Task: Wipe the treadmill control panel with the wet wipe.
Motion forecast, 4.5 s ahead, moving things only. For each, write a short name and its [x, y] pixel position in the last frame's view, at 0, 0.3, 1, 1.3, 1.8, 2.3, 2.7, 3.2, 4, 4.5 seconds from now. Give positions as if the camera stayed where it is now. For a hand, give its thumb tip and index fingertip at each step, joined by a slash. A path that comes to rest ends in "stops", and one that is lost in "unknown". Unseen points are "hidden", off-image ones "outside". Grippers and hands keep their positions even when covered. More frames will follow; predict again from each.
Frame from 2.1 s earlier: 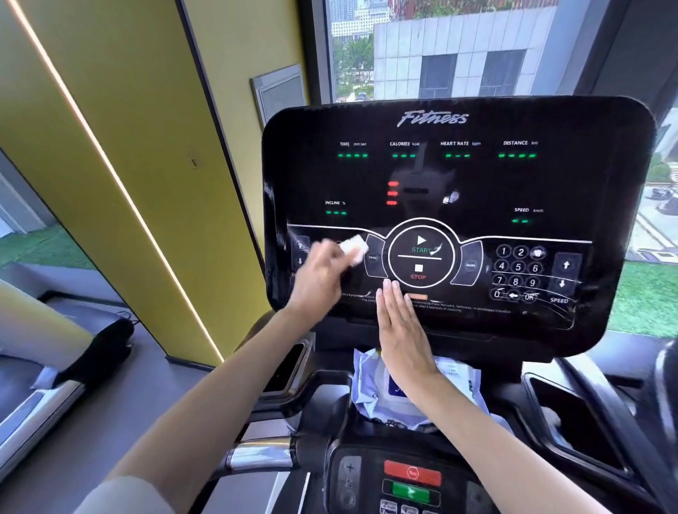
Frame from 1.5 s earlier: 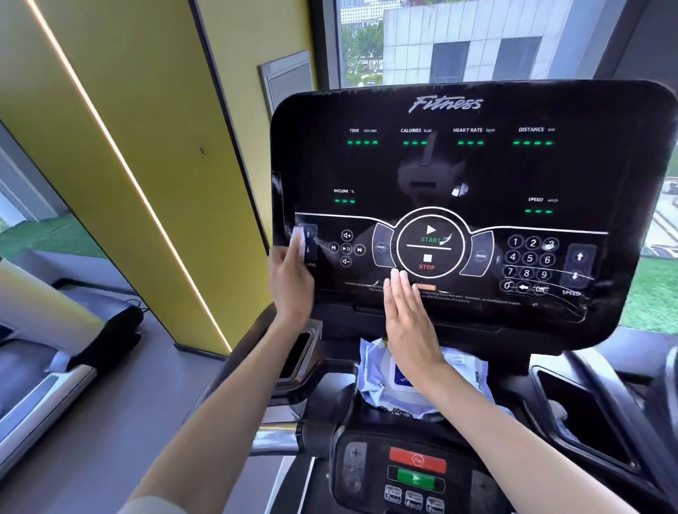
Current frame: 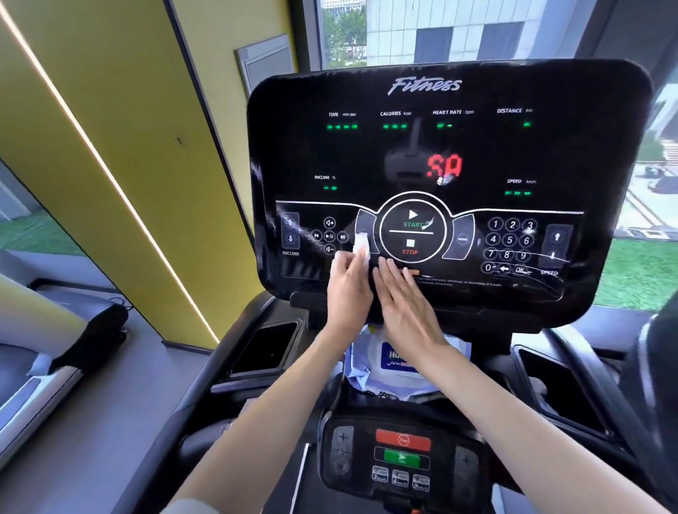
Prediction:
white wet wipe: [361, 244] [342, 241] [318, 216] [325, 199] [397, 235] [374, 196] [362, 180] [420, 234] [423, 201] [423, 196]
left hand: [359, 268]/[362, 246] [345, 265]/[344, 252] [323, 242]/[325, 235] [322, 229]/[325, 218] [363, 251]/[395, 230] [350, 224]/[370, 189] [356, 214]/[367, 195] [380, 243]/[415, 231] [391, 231]/[427, 206] [389, 222]/[413, 206]
right hand: [396, 309]/[382, 265] [416, 327]/[398, 283] [412, 334]/[396, 288] [414, 336]/[397, 288] [411, 337]/[397, 289] [425, 329]/[412, 281] [425, 321]/[436, 279] [427, 323]/[437, 278] [427, 327]/[436, 278] [427, 329]/[436, 279]

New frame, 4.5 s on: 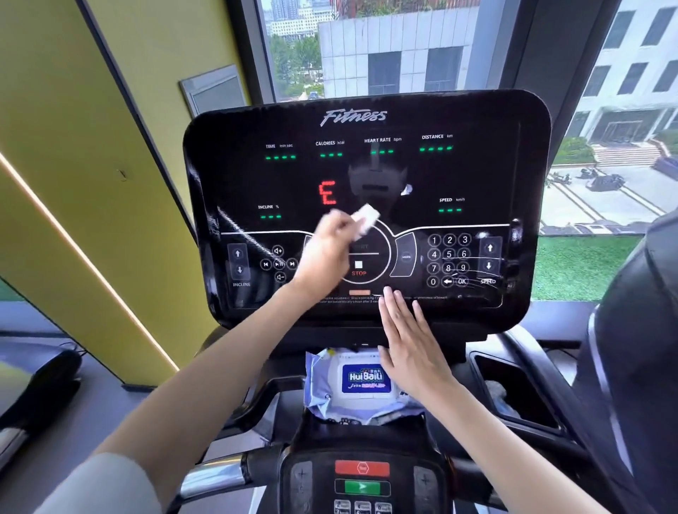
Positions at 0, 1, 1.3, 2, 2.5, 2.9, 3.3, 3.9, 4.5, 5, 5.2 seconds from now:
white wet wipe: [366, 218] [337, 263] [336, 275] [378, 288] [358, 287] [350, 283] [358, 277] [346, 267] [352, 303] [369, 284] [329, 243]
left hand: [336, 245]/[357, 229] [318, 290]/[333, 265] [323, 295]/[332, 270] [376, 297]/[377, 272] [353, 298]/[344, 281] [342, 303]/[333, 291] [337, 293]/[339, 272] [344, 273]/[352, 267] [324, 300]/[337, 294] [362, 300]/[365, 286] [325, 246]/[328, 239]
right hand: [383, 347]/[386, 297] [384, 346]/[387, 298] [385, 345]/[387, 298] [392, 278]/[384, 271] [369, 280]/[372, 277] [361, 277]/[365, 274] [371, 275]/[375, 272] [387, 255]/[358, 260] [346, 291]/[349, 292] [383, 272]/[361, 280] [392, 284]/[382, 274]

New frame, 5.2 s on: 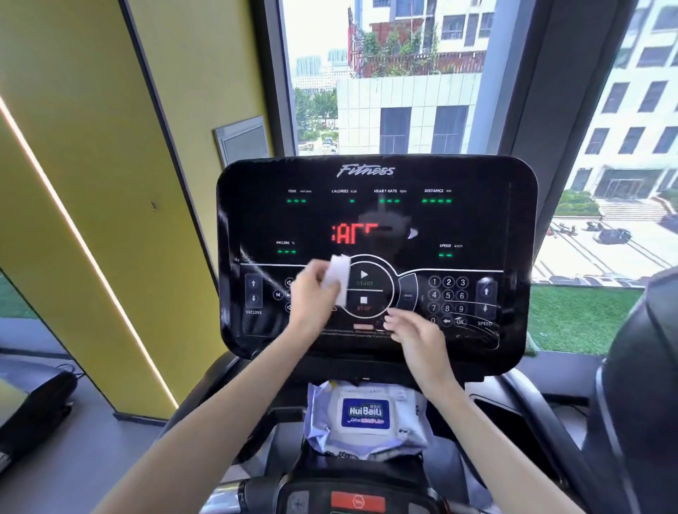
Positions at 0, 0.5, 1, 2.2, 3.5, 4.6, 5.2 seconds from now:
white wet wipe: [338, 278] [322, 223] [391, 316] [287, 304] [415, 287] [424, 258] [419, 243]
left hand: [335, 280]/[337, 274] [313, 256]/[323, 232] [358, 313]/[384, 309] [270, 319]/[279, 308] [407, 292]/[409, 284] [389, 289]/[419, 265] [388, 277]/[417, 252]
right hand: [394, 319]/[385, 309] [393, 363]/[395, 334] [397, 353]/[404, 334] [397, 372]/[411, 342] [440, 378]/[449, 350] stops

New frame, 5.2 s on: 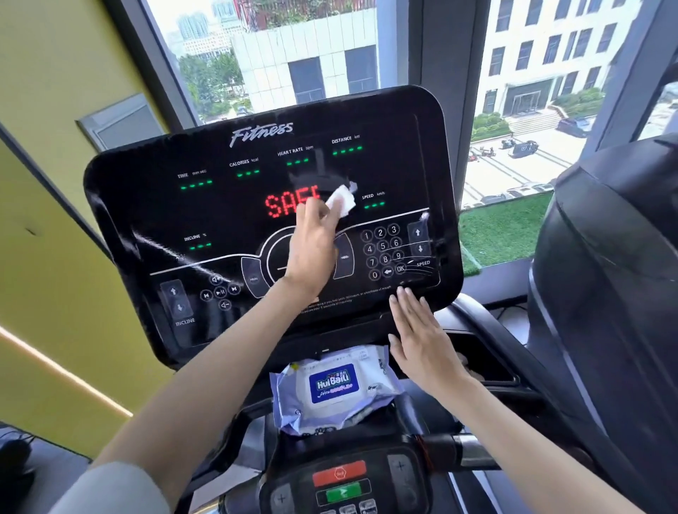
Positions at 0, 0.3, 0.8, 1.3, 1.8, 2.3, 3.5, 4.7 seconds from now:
white wet wipe: [341, 200] [359, 203] [401, 279] [406, 199] [423, 194] [431, 280] [404, 298] [373, 271]
left hand: [319, 245]/[341, 211] [324, 243]/[354, 210] [373, 275]/[389, 275] [370, 230]/[395, 212] [385, 215]/[410, 199] [412, 270]/[428, 272] [373, 301]/[390, 297] [344, 284]/[374, 268]
right hand: [394, 330]/[399, 298] [395, 333]/[398, 297] [408, 359]/[403, 312] [410, 355]/[397, 305] [415, 348]/[398, 300] [415, 347]/[399, 301] [420, 347]/[406, 315] [412, 343]/[404, 320]

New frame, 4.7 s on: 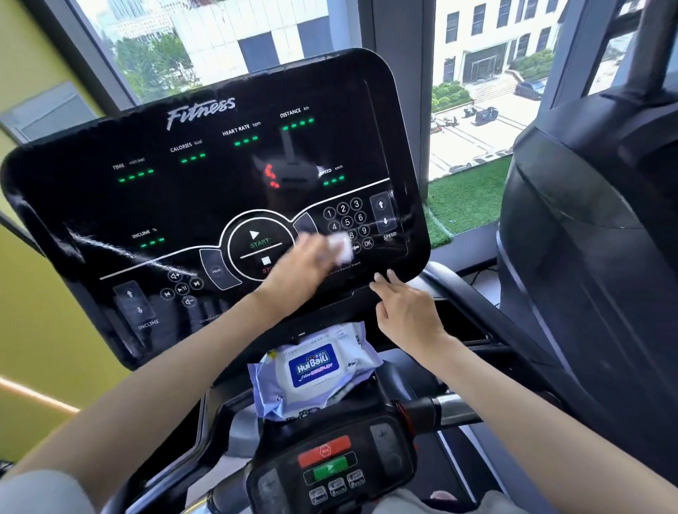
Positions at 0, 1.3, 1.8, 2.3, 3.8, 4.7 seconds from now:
white wet wipe: [340, 248] [408, 256] [383, 265] [289, 300] [132, 347] [85, 227]
left hand: [312, 264]/[341, 245] [388, 260]/[395, 251] [359, 271]/[370, 265] [267, 310]/[281, 301] [95, 357]/[121, 341] [54, 274]/[73, 232]
right hand: [387, 315]/[376, 294] [398, 301]/[384, 292] [391, 307]/[378, 296] [305, 325]/[288, 314] [185, 369]/[180, 358] [182, 339]/[171, 331]

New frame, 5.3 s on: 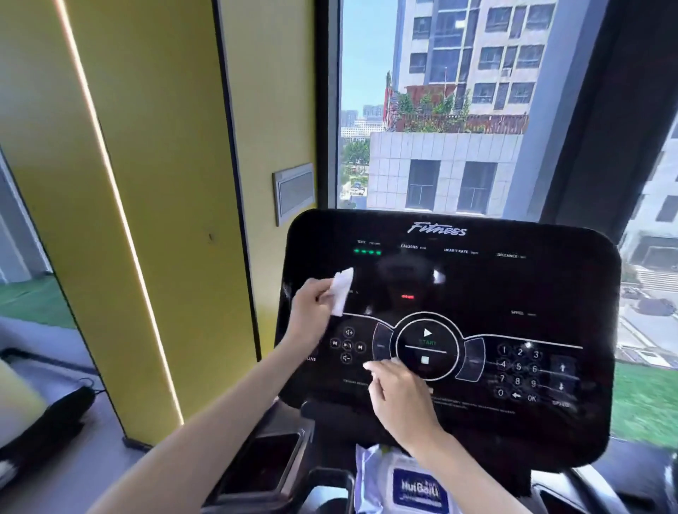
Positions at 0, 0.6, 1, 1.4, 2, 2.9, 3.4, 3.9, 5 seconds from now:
white wet wipe: [340, 290] [288, 363] [268, 355] [255, 445] [329, 386] [351, 374] [325, 358] [348, 358] [389, 336]
left hand: [325, 297]/[340, 291] [263, 378]/[285, 367] [245, 368]/[262, 360] [241, 448]/[253, 445] [323, 393]/[324, 375] [361, 374]/[369, 383] [322, 361]/[327, 356] [328, 362]/[347, 356] [371, 347]/[391, 334]
right hand: [376, 384]/[364, 375] [340, 428]/[331, 420] [342, 426]/[331, 415] [342, 427]/[333, 420] [333, 384]/[337, 384] [354, 387]/[360, 392] [375, 415]/[370, 408] [387, 434]/[379, 414] [433, 389]/[422, 358]

